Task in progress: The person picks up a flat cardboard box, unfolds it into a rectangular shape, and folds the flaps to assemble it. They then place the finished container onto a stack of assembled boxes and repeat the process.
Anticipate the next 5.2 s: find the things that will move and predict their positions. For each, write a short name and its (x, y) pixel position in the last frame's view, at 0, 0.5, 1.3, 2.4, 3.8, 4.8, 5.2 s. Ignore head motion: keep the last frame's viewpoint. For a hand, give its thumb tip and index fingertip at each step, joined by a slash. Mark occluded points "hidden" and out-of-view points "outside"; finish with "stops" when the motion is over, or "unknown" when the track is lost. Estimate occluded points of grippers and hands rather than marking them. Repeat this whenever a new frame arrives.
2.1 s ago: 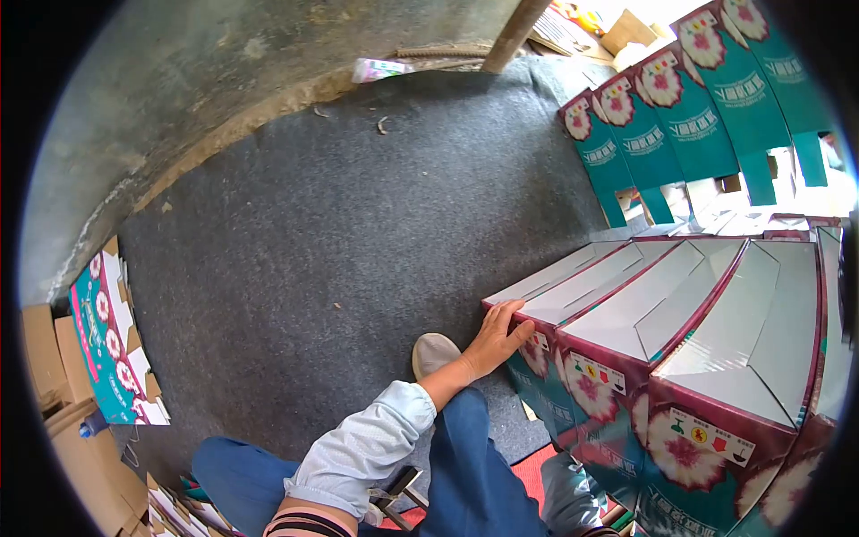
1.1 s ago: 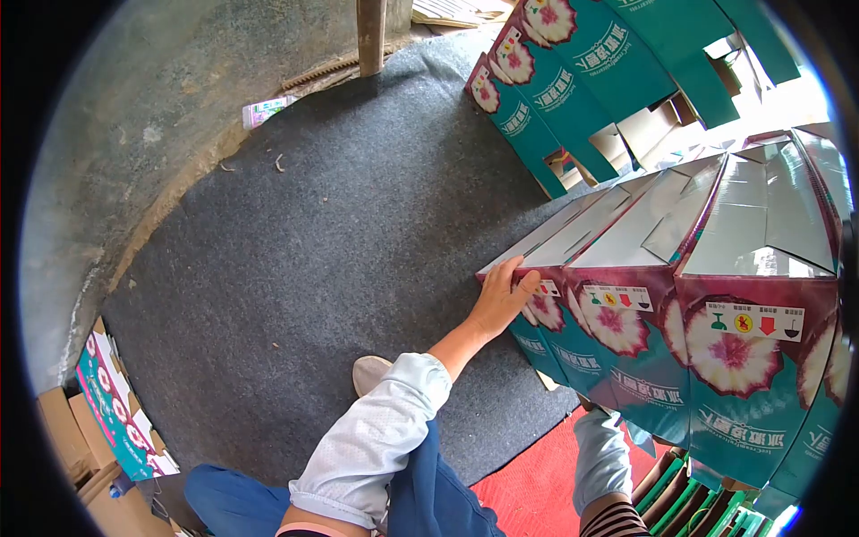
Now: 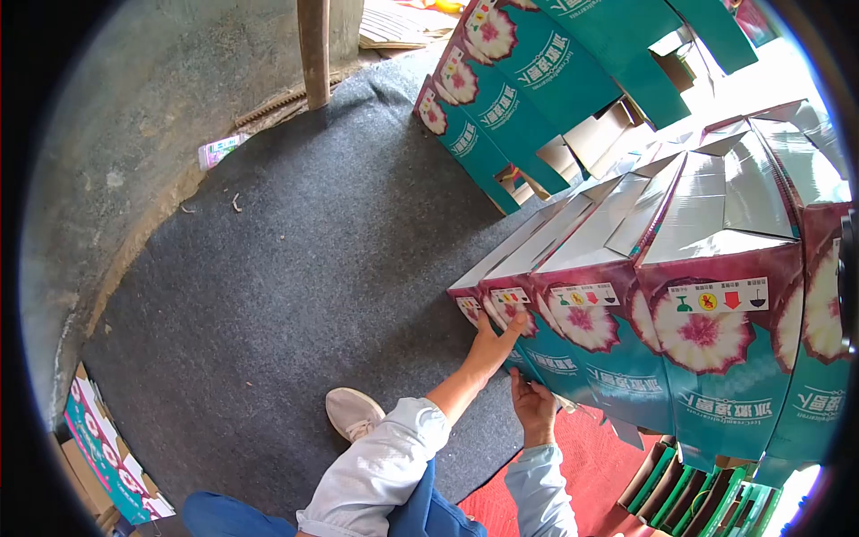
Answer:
row of assembled teal boxes: (658, 309) (678, 268) hidden hidden hidden hidden hidden
left hand: (525, 314)/(488, 310) (531, 337)/(499, 327) outside outside outside unknown
right hand: (534, 384)/(533, 366) (576, 345)/(577, 328) (438, 477)/(437, 486) (382, 506)/(383, 503) unknown

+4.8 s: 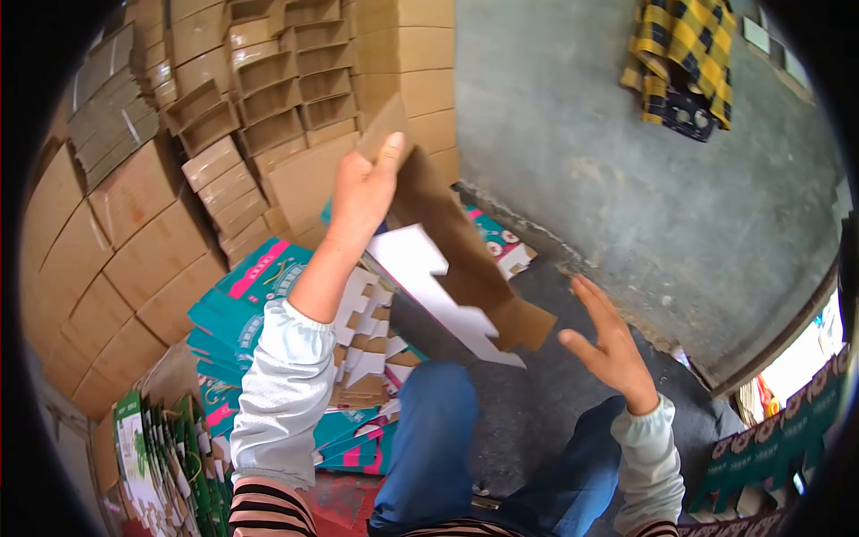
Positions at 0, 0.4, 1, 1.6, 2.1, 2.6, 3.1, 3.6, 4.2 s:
teal and pink cardboard box: (436, 248) (585, 344) (571, 394) (580, 384) (579, 391) (589, 381) (581, 374) (575, 376) (555, 378)
left hand: (401, 137)/(393, 167) (604, 231)/(599, 234) (545, 393)/(539, 355) (569, 396)/(575, 357) (571, 405)/(578, 369) (573, 426)/(569, 403) (585, 457)/(590, 428) (569, 436)/(574, 417) (541, 420)/(537, 396)
right hand: (566, 335)/(580, 285) (622, 366)/(625, 345) (600, 382)/(598, 374) (613, 358)/(619, 354) (576, 466)/(576, 457) (583, 413)/(596, 390) (618, 326)/(625, 312) (622, 338)/(622, 332) (617, 356)/(616, 361)

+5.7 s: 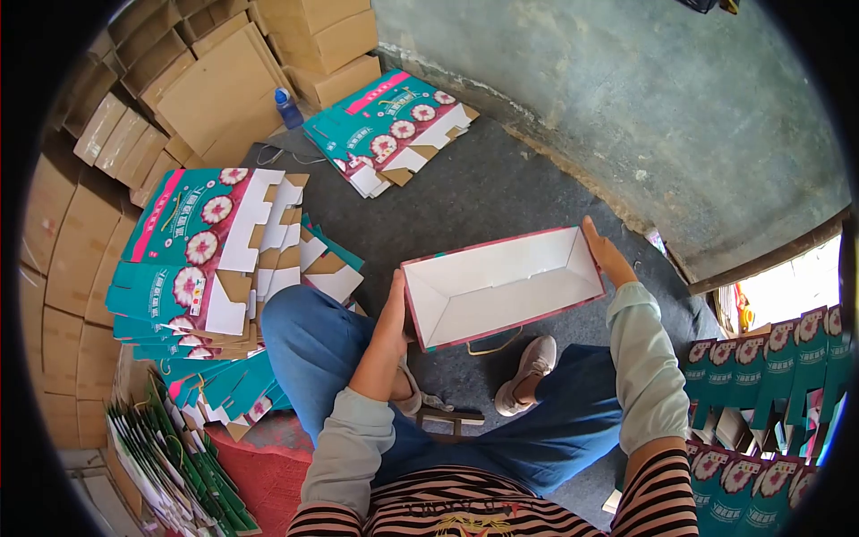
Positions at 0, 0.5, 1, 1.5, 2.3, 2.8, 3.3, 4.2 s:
teal and pink cardboard box: (502, 286) (506, 208) (498, 287) (495, 308) (488, 307) (496, 307) (500, 304) (495, 312)
left hand: (396, 266)/(419, 278) (355, 266)/(385, 249) (403, 321)/(403, 308) (418, 304)/(401, 282) (415, 301)/(401, 289) (468, 336)/(441, 319) (446, 338)/(432, 327) (421, 337)/(422, 327)
right hand: (586, 214)/(580, 243) (641, 217)/(609, 224) (580, 266)/(569, 264) (556, 287)/(560, 280) (543, 285)/(547, 260) (547, 295)/(546, 282) (566, 251)/(554, 260) (549, 296)/(551, 260)

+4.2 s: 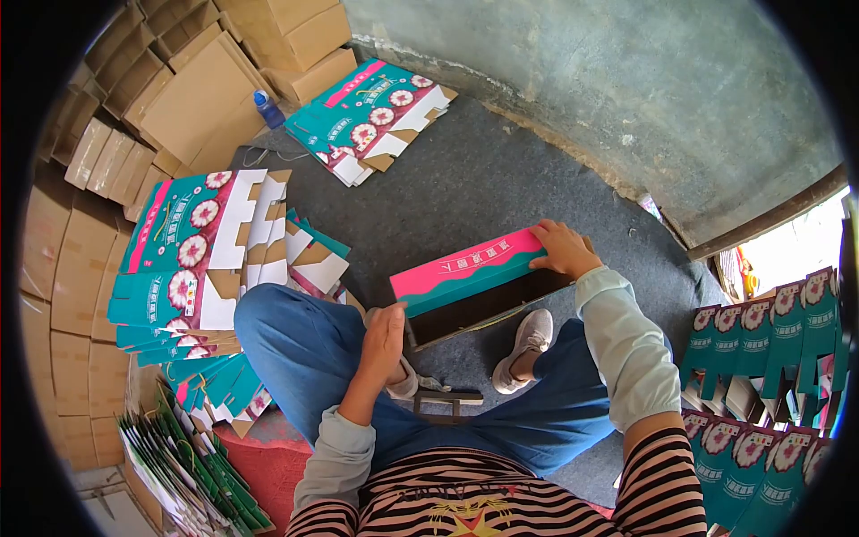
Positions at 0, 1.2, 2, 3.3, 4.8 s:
teal and pink cardboard box: (476, 285) (473, 289) (488, 272) (656, 279) (638, 313)
left hand: (399, 314)/(402, 305) (421, 334)/(425, 305) (425, 306)/(409, 293) (611, 318)/(609, 294) (477, 407)/(475, 378)
right hand: (534, 266)/(533, 229) (536, 298)/(538, 281) (534, 252)/(553, 233) (640, 328)/(656, 332) (670, 271)/(658, 197)

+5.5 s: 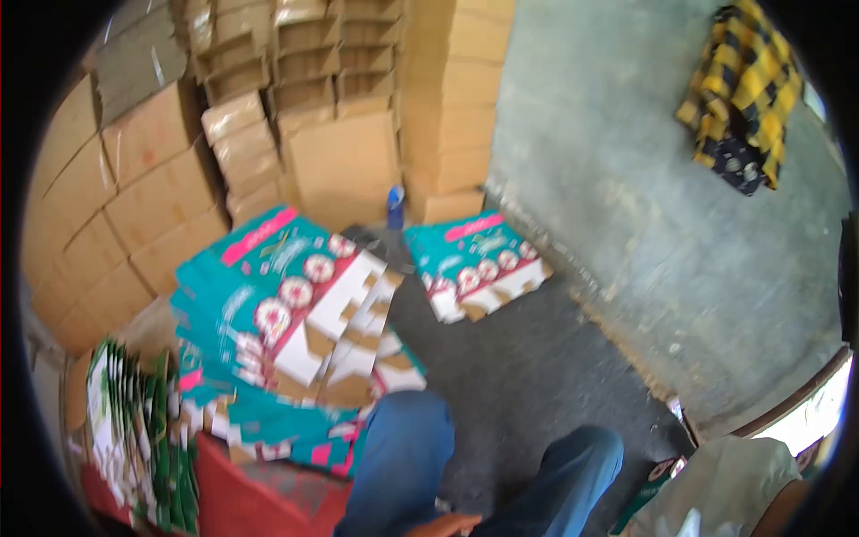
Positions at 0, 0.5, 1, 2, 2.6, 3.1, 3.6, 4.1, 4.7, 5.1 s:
teal and pink cardboard box: (285, 293) (285, 293) (282, 293) (468, 207) (541, 380) (565, 399) (564, 418) (569, 424) stops
left hand: outside/(482, 520) (361, 390)/(350, 364) (337, 340)/(325, 318) (446, 196)/(438, 193) (510, 404)/(502, 388) (531, 452)/(553, 424) (550, 483)/(564, 443) (545, 489)/(562, 454) (563, 483)/(564, 457) (561, 492)/(558, 469)
right hand: outside/(751, 472) (561, 510)/(692, 426) (556, 365)/(571, 318) (593, 306)/(579, 293) (583, 386)/(572, 386) (604, 395)/(598, 398) (612, 386)/(619, 387) (609, 351)/(626, 335) (614, 352)/(608, 356) (588, 375)/(601, 356)

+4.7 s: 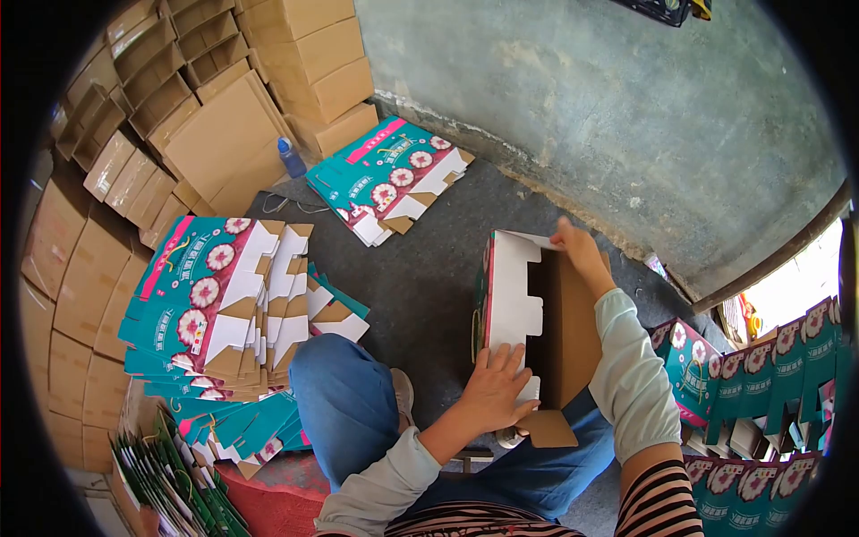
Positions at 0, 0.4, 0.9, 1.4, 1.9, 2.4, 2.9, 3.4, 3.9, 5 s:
teal and pink cardboard box: (537, 325) (536, 322) (536, 317) (500, 296) (485, 290) stops
left hand: (536, 403)/(528, 370) (533, 418)/(524, 388) (511, 395)/(498, 385) (454, 337)/(452, 313) (472, 359)/(460, 340) (471, 340)/(448, 314) (466, 343)/(446, 318) (471, 341)/(454, 310) (476, 349)/(464, 321) (381, 288)/(407, 284)
right hand: (556, 227)/(551, 232) (533, 261)/(542, 235) (544, 254)/(563, 235) (556, 267)/(568, 268) (561, 254)/(570, 268) (565, 245)/(577, 283) (555, 275)/(572, 270) (547, 278)/(558, 249) (535, 317)/(523, 280) (595, 225)/(570, 246)

